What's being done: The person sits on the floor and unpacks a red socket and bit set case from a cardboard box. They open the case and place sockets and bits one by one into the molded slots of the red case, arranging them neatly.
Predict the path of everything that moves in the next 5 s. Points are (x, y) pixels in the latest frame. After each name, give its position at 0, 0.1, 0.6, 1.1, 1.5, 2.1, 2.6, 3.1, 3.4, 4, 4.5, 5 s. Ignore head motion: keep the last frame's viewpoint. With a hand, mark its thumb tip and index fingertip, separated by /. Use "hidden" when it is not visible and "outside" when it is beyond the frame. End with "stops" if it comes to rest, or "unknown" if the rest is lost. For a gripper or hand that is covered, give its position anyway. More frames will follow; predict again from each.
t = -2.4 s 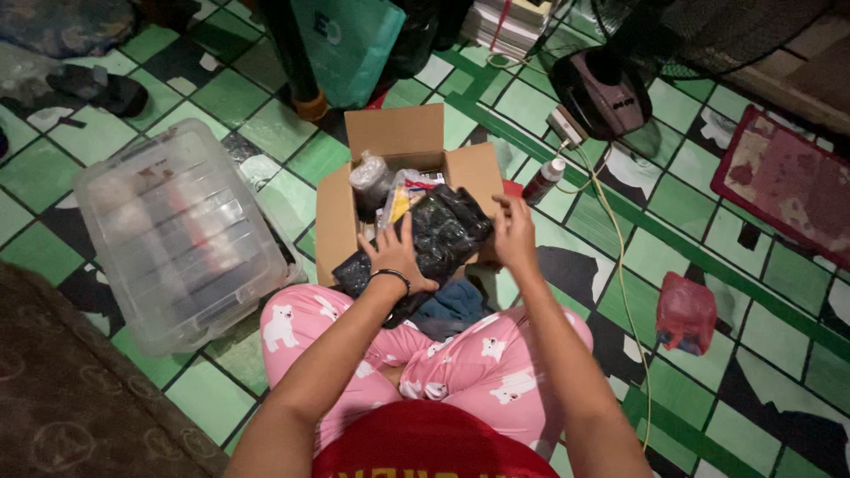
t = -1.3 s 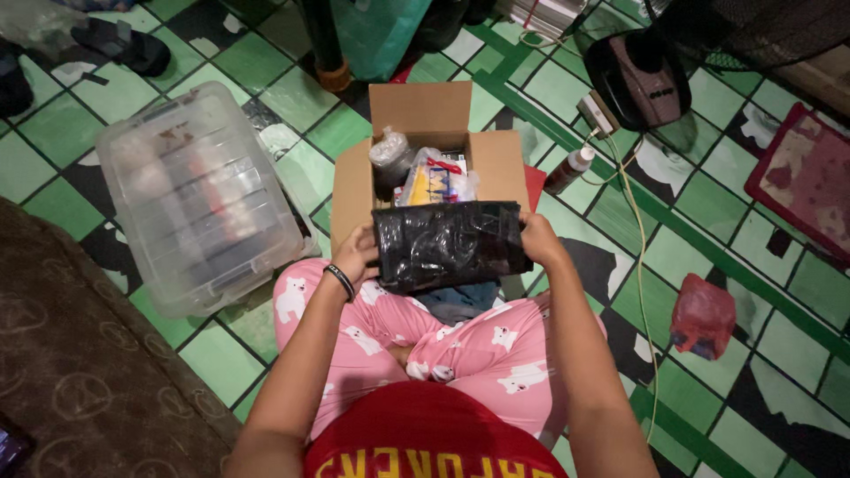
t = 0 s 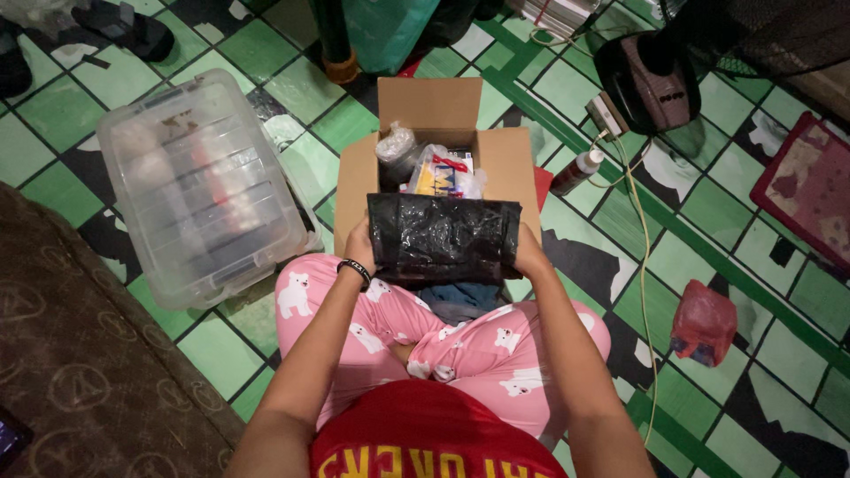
black plastic-wrapped package: (442, 238) (443, 235) (449, 224) (543, 218) (547, 215) (535, 225) (599, 276) (614, 292) stops
silver perforated plate: hidden hidden hidden (398, 213) (416, 207) (414, 210) (419, 211) (421, 207) (428, 209) (451, 209) (425, 220) (464, 231)
blue-gray cloth: (460, 300) (460, 300) (460, 300) (460, 300) (460, 300) (460, 300) (460, 300) (460, 300) (469, 283) (450, 260) (476, 243) (444, 287)
left hand: (392, 233)/(387, 218) (391, 230)/(383, 212) (376, 229)/(376, 220) (371, 218)/(362, 215) (394, 212)/(378, 198) (411, 240)/(394, 212) (394, 242)/(377, 215) (397, 249)/(378, 216) (399, 242)/(392, 224) (413, 269)/(419, 243) (397, 261)/(392, 238) (421, 261)/(420, 240)
right hand: (493, 240)/(491, 233) (497, 237)/(494, 230) (498, 221)/(525, 192) (590, 230)/(599, 223) (593, 231)/(601, 225) (588, 231)/(584, 228) (651, 299)/(654, 301) (466, 310)/(484, 285) (453, 306)/(453, 278) (461, 251)/(471, 229) (502, 233)/(514, 216) (470, 263)/(465, 253)

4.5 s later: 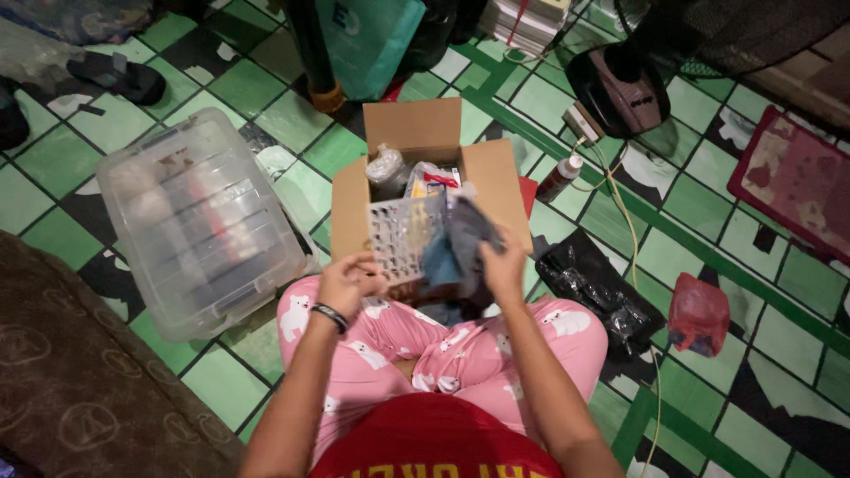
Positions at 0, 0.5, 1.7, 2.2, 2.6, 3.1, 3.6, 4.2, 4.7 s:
silver perforated plate: (406, 236) (446, 244) (430, 204) (443, 199) (446, 200) (458, 198) (445, 202) (429, 207) (424, 214)
blue-gray cloth: (460, 255) (433, 301) (440, 311) stops
small red plastic bag: (699, 313) (699, 313) (699, 313) (699, 313) (699, 313) (708, 317) (705, 319) (690, 342) (709, 282)
left hand: (381, 277)/(376, 256) (406, 276)/(404, 255) (399, 236)/(391, 210) (462, 249)/(458, 209) (464, 257)/(460, 216) (451, 263)/(445, 225) (443, 267)/(439, 232) (415, 232)/(386, 198) (399, 231)/(389, 208)
right hand: (483, 243)/(492, 225) (454, 275)/(450, 265) (476, 284)/(479, 260) (607, 326)/(623, 302) (648, 316)/(660, 309) (683, 325)/(723, 333) (668, 320)/(690, 338) (727, 367)/(734, 381) (734, 317)/(753, 336)

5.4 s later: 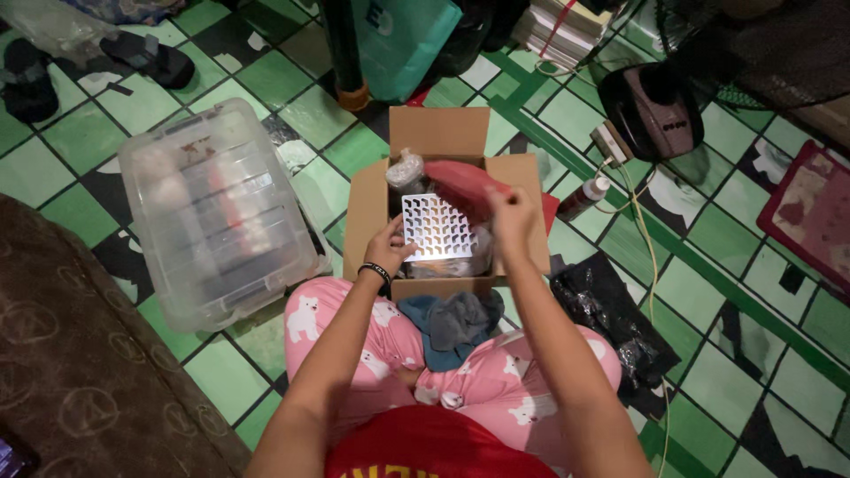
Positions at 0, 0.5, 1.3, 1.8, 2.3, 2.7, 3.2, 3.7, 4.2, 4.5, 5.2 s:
silver perforated plate: (437, 226) (430, 229) (442, 234) (446, 236) (357, 193) stops
small red plastic bag: (465, 187) (467, 181) (356, 130) stops
open cardboard box: (441, 212) (441, 212) (441, 212) (441, 212) (441, 212) (441, 212) (447, 207) (446, 206) (402, 195) (359, 183) (349, 169)
red socket set case: (549, 210) (549, 210) (549, 210) (549, 210) (549, 210) (549, 210) (549, 210) (549, 210) (549, 210) (549, 210) (522, 219)
left hand: (415, 249)/(403, 214) (415, 249)/(402, 217) (415, 245)/(403, 215) (414, 248)/(396, 216) (371, 237)/(363, 239) (377, 246)/(344, 221) (358, 239)/(349, 213) (401, 204)/(395, 208) (359, 206)/(354, 216) (318, 197)/(317, 209) (409, 254)/(413, 229)
right hand: (490, 190)/(499, 201) (458, 214)/(459, 187) (514, 205)/(519, 191) (475, 226)/(485, 200) (528, 235)/(534, 226) (514, 239)/(516, 229) (522, 238)/(521, 227) (494, 230)/(504, 211) (456, 196)/(458, 176) (407, 183)/(409, 161) (497, 231)/(548, 226)

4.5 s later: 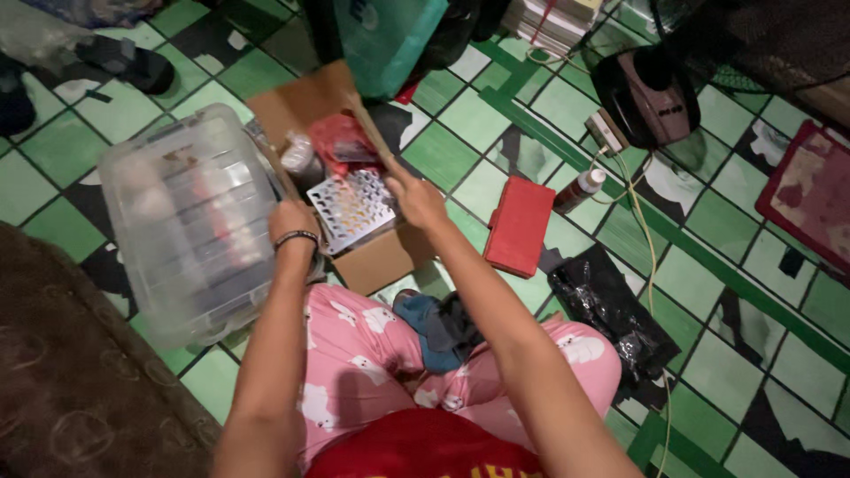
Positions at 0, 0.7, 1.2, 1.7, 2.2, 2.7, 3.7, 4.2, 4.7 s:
blue-gray cloth: (438, 328) (438, 328) (438, 328) (438, 328) (438, 328) (438, 328) (438, 328) (438, 328) (457, 295)
open cardboard box: (341, 183) (330, 170) stops
red socket set case: (519, 226) (507, 211) (502, 216) (444, 228) (444, 229) (454, 232) (482, 232) stops
left hand: (299, 201)/(299, 213) (393, 256)/(396, 231) (410, 277)/(420, 254) (447, 255)/(439, 239) (429, 251)/(433, 246) (432, 252)/(435, 242) (447, 294)/(441, 245) (446, 291)/(437, 249) (445, 291)/(447, 287)
right hand: (389, 183)/(390, 159) (485, 226)/(536, 218) (471, 252)/(526, 217) (459, 280)/(477, 218) (458, 277)/(480, 220) (485, 255)/(488, 226) (528, 249)/(533, 248) (451, 304)/(457, 285) (467, 283)/(475, 272)

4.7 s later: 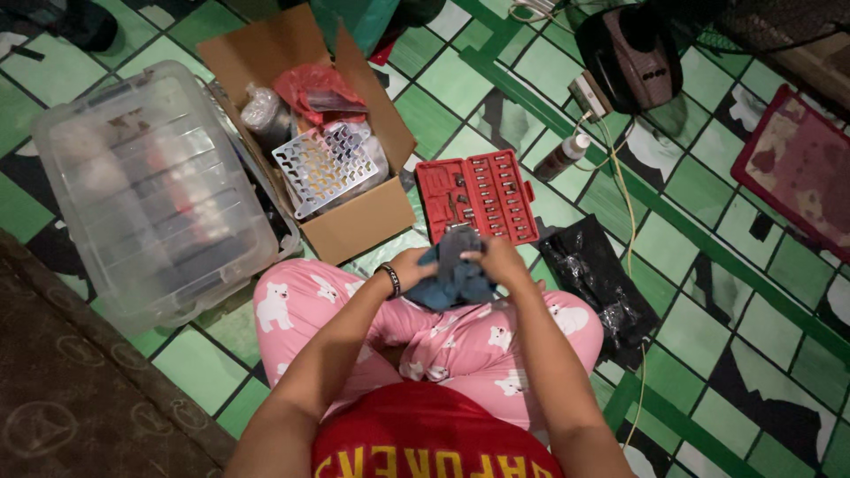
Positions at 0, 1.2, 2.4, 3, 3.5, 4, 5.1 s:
blue-gray cloth: (452, 272) (562, 290) (643, 432) (612, 419) stops
brownish metal part: hidden (393, 273) (407, 276) (386, 274) (426, 257) (395, 250) (290, 285)
clear plastic bin lid: (154, 197) (154, 197) (154, 197) (154, 197) (154, 197) (154, 197) (119, 205)
left hand: (439, 268)/(440, 264) (453, 302)/(466, 284) (443, 297)/(444, 275) (414, 278)/(414, 271) (413, 256)/(410, 243) (367, 247)/(350, 223) (210, 290)/(195, 269)
right hand: (462, 260)/(470, 248) (656, 314)/(649, 306) (690, 437)/(693, 444) (661, 364)/(696, 346) (480, 278)/(496, 238) (395, 257)/(392, 238) (286, 285)/(283, 273)

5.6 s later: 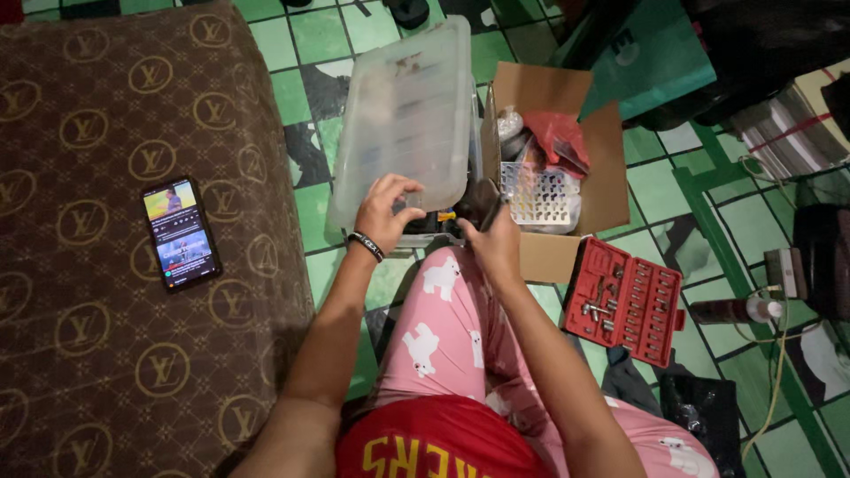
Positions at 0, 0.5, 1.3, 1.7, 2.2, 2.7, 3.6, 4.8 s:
brownish metal part: (479, 206) (480, 183) hidden hidden hidden hidden hidden hidden
clear plastic bin lid: (405, 122) (399, 128) (408, 142) (423, 157) stops
left hand: (421, 214)/(417, 189) (420, 219)/(417, 196) (443, 243)/(444, 220) (464, 248)/(470, 219) (565, 347)/(569, 347) (551, 318)/(552, 314) (589, 308)/(597, 305) (581, 308)/(586, 302)
right hand: (462, 221)/(491, 201) (464, 194)/(487, 167) (549, 283)/(546, 266) (611, 324)/(617, 318) (603, 316)/(608, 313) (580, 345)/(590, 339) (604, 322)/(607, 315) (593, 318)/(598, 309)

